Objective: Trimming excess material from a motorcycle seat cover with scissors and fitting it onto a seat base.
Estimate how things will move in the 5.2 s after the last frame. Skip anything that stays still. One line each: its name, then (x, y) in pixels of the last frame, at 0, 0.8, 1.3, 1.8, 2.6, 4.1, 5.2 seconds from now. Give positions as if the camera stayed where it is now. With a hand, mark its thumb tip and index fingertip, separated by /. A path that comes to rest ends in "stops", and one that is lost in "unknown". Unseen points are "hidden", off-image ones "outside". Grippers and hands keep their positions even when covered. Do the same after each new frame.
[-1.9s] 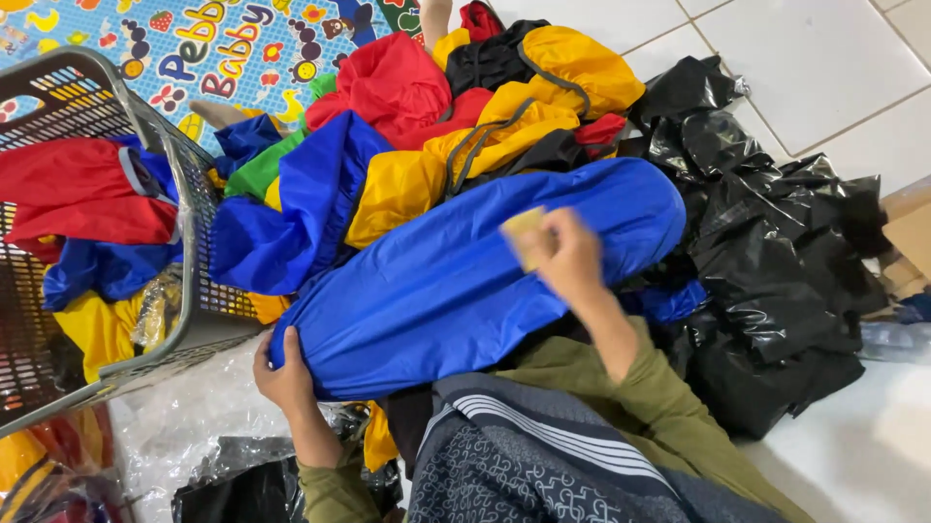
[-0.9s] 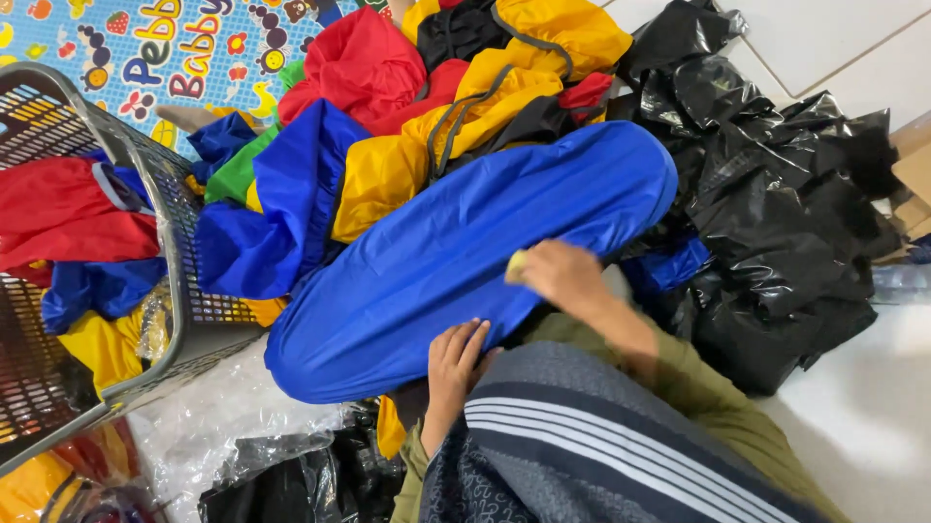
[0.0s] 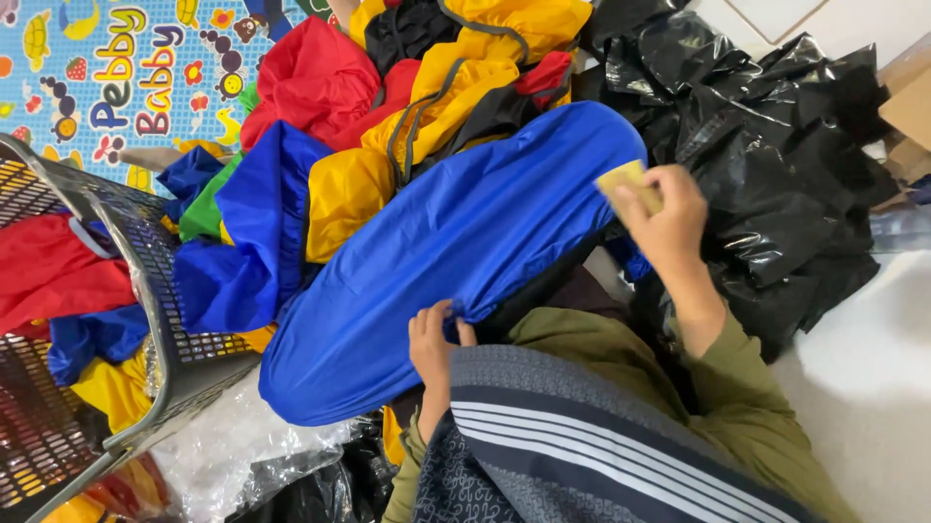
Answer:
blue fabric seat cover: (454, 261) (448, 259) (452, 266) (448, 262) (460, 267) (472, 245) (466, 260)
small yellow sponge: (628, 189) (580, 191) (528, 152) (518, 126) (402, 225) (318, 315) (439, 345)
left hand: (463, 317)/(455, 305) (492, 226)/(472, 201) (512, 248)/(504, 245) (508, 249)/(502, 240) (405, 291)/(412, 284) (424, 300)/(407, 292) (435, 365)/(418, 340)
right hand: (614, 197)/(638, 191) (576, 198)/(587, 178) (518, 156)/(526, 151) (505, 141)/(514, 125) (401, 231)/(402, 205) (318, 315)/(302, 294) (448, 349)/(444, 331)

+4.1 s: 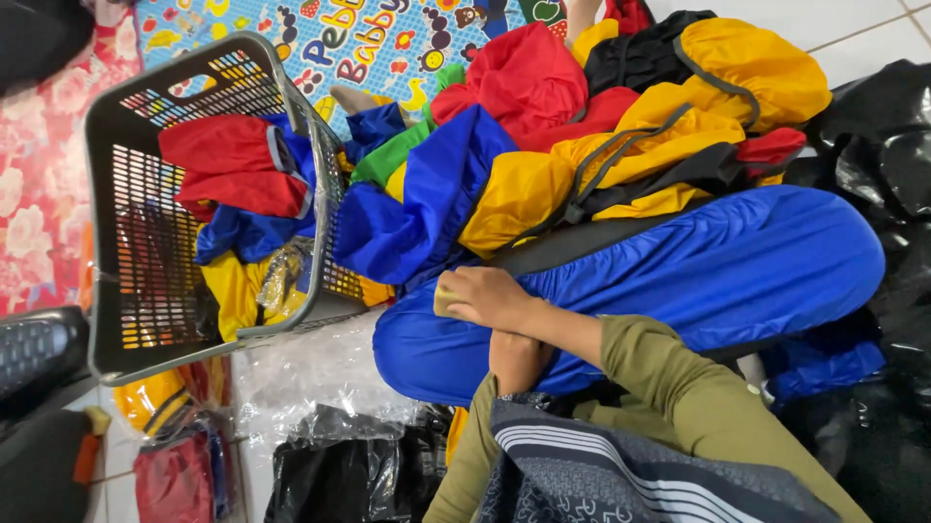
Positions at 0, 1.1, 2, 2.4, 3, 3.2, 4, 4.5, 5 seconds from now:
blue fabric seat cover: (628, 291) (627, 304) (621, 306) (631, 291) (635, 294) (634, 294) (613, 302) (674, 308) (669, 304)
small yellow sponge: (451, 298) (564, 377) (639, 276) (476, 346) (402, 342) (400, 346) (581, 305) (620, 301) (758, 280)
left hand: (555, 324)/(541, 310) (551, 394)/(549, 363) (395, 368)/(375, 369) (379, 370)/(403, 357) (368, 386)/(402, 357) (370, 387)/(403, 358) (376, 354)/(371, 364) (487, 366)/(479, 356) (542, 367)/(528, 343)
right hand: (451, 298)/(445, 273) (571, 384)/(573, 364) (620, 282)/(643, 267) (471, 355)/(469, 336) (404, 352)/(402, 334) (398, 358)/(402, 339) (577, 320)/(586, 300) (607, 315)/(623, 283) (746, 286)/(771, 276)

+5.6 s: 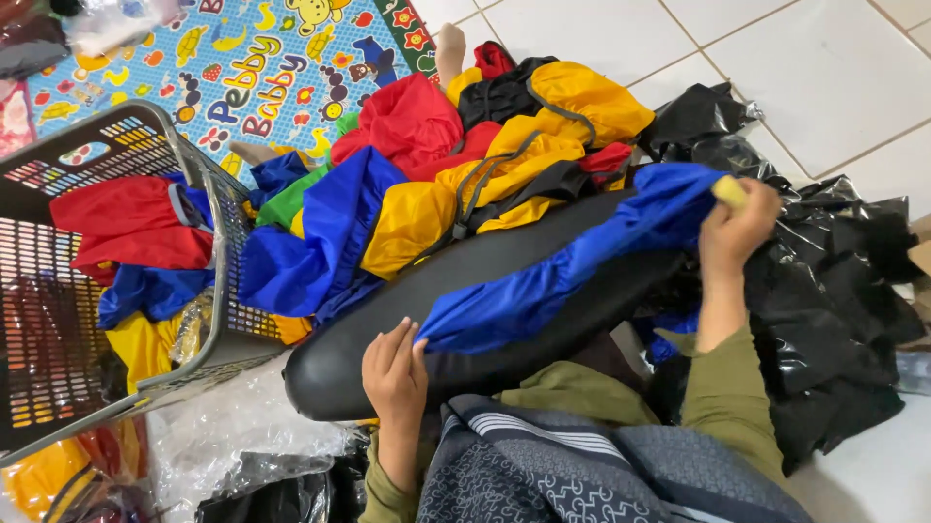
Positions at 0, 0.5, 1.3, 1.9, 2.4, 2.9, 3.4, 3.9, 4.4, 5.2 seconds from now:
blue fabric seat cover: (567, 264) (492, 303) (482, 267) (459, 309) (464, 296) (495, 266) (483, 286) (476, 287) (481, 294) (473, 292)
small yellow sponge: (729, 193) (643, 189) (657, 280) (677, 238) (693, 272) (786, 226) (721, 264) (575, 265) (563, 282) (642, 228)
left hand: (422, 338)/(416, 328) (304, 372)/(318, 373) (340, 339)/(346, 326) (253, 380)/(264, 369) (268, 393)/(283, 372) (262, 410)/(258, 406) (384, 389)/(342, 354) (579, 343)/(568, 290) (555, 317)/(568, 293) (543, 328)/(563, 306)
right hand: (728, 206)/(736, 186) (644, 201)/(659, 178) (649, 281)/(631, 268) (694, 279)/(662, 207) (726, 269)/(662, 259) (740, 234)/(755, 214) (677, 272)/(713, 252) (575, 275)/(572, 256) (567, 279)/(569, 254) (630, 236)/(642, 208)

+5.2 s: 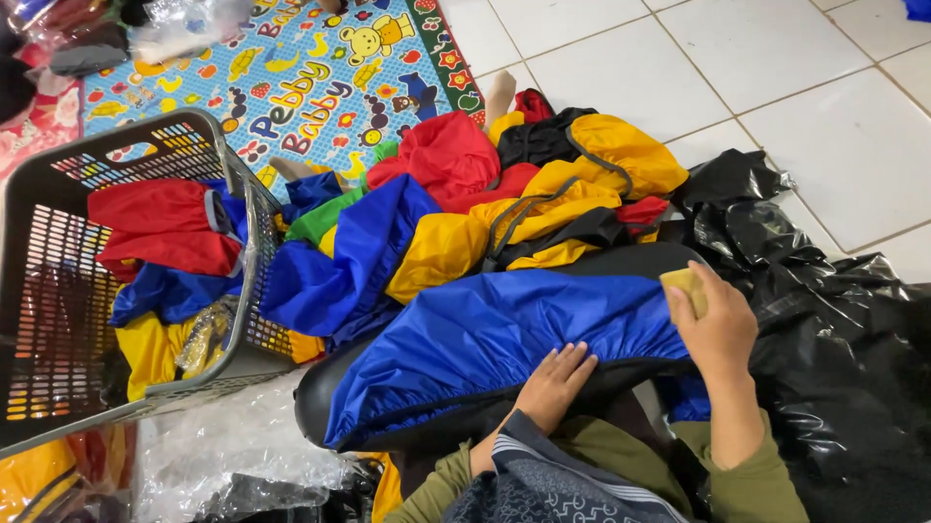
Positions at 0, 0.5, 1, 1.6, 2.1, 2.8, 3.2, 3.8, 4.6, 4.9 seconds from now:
blue fabric seat cover: (502, 334) (501, 336) (509, 335) (519, 332) (524, 329) (517, 327) (538, 321) (534, 319) (546, 317) (546, 315)
small yellow sponge: (684, 289) (657, 286) (624, 278) (566, 294) (509, 321) (506, 285) (464, 313) (445, 287) (361, 393) (387, 333)
left hand: (571, 380)/(595, 359) (588, 388)/(586, 349) (582, 391)/(575, 355) (571, 395)/(553, 363) (571, 397)/(554, 366) (469, 391)/(443, 365) (470, 391)/(472, 396) (472, 401)/(470, 386) (476, 405)/(474, 397) (471, 404)/(470, 390)
right hand: (671, 296)/(685, 269) (643, 289)/(656, 265) (606, 283)/(623, 257) (556, 308)/(561, 276) (508, 327)/(504, 296) (494, 299)/(495, 270) (459, 325)/(450, 302) (432, 297)/(433, 276) (356, 406)/(349, 387) (376, 340)/(374, 320)

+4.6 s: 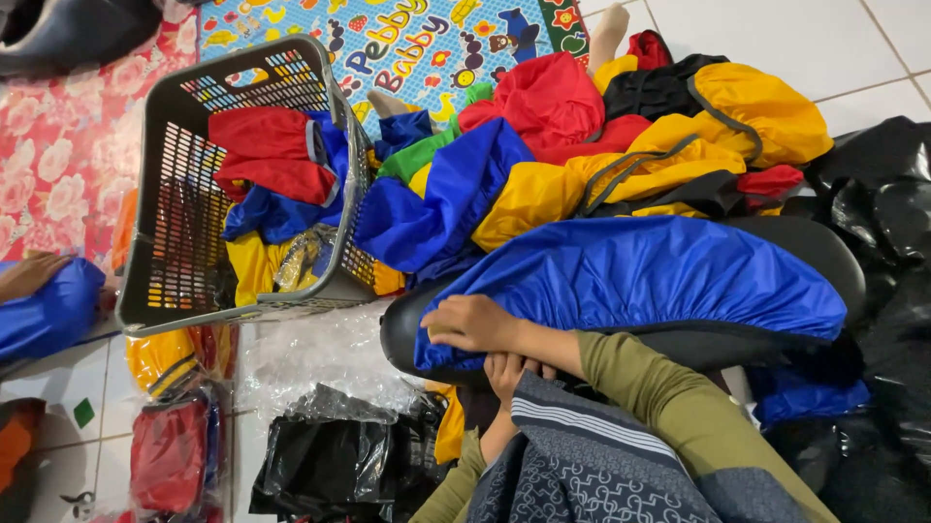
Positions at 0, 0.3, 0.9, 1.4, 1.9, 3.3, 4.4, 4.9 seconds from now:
blue fabric seat cover: (633, 279) (634, 276) (631, 275) (628, 278) (624, 276) (608, 291) (566, 297) (628, 278)
small yellow sponge: (436, 325) (468, 272) (524, 334) (561, 320) (633, 257) (827, 303) (682, 322) (739, 380)
left hand: (545, 356)/(543, 348) (541, 354)/(542, 340) (539, 348)/(548, 338) (538, 350)/(543, 340) (576, 348)/(579, 326) (589, 348)/(606, 339) (690, 392)/(695, 346) (792, 302)/(752, 231)
right hand: (431, 337)/(426, 319) (457, 277)/(456, 257) (509, 324)/(505, 300) (555, 316)/(557, 293) (620, 267)/(634, 233) (821, 319)/(838, 293) (653, 330)/(670, 324) (699, 392)/(717, 374)

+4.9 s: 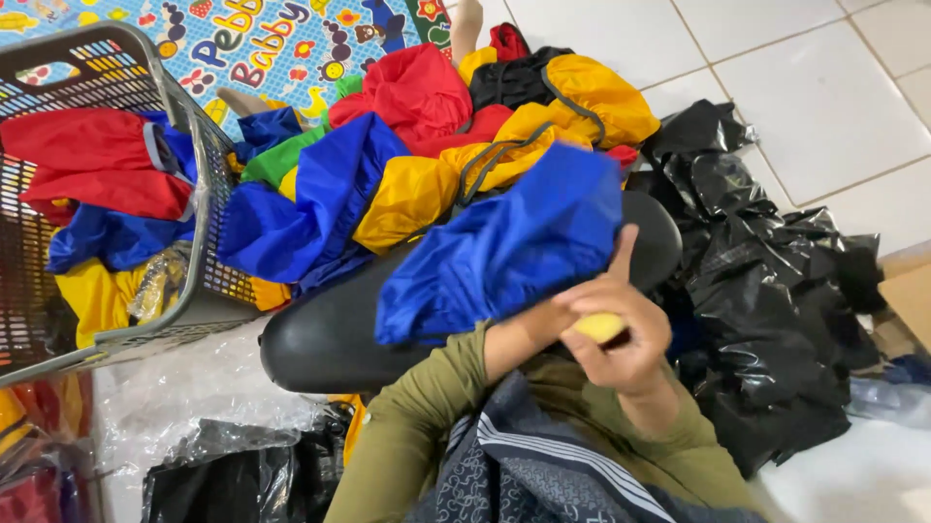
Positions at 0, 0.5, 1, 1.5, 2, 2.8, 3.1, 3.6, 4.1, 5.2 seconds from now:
blue fabric seat cover: (506, 250) (467, 224) (490, 271) (483, 241) (482, 213) (483, 278) (477, 281) (477, 278) (480, 280) (492, 278)
small yellow sponge: (598, 327) (628, 301) (644, 286) (696, 212) (708, 188) (688, 264) (582, 285) (564, 275) (523, 298) (479, 292)
left hand: (636, 253)/(602, 195) (418, 272)/(468, 208) (369, 366)/(370, 361) (316, 335)/(282, 320) (247, 306)/(223, 285) (531, 344)/(523, 301) (556, 353)/(557, 300) (555, 343)/(552, 304) (520, 325)/(517, 314) (506, 331)/(511, 326)
right hand: (568, 343)/(582, 325) (532, 323)/(547, 297) (652, 245)/(653, 273) (683, 204)/(695, 186) (721, 159)/(698, 146) (690, 272)/(680, 233) (590, 283)/(578, 268) (571, 283)/(564, 258) (528, 304)/(523, 281) (479, 294)/(468, 276)

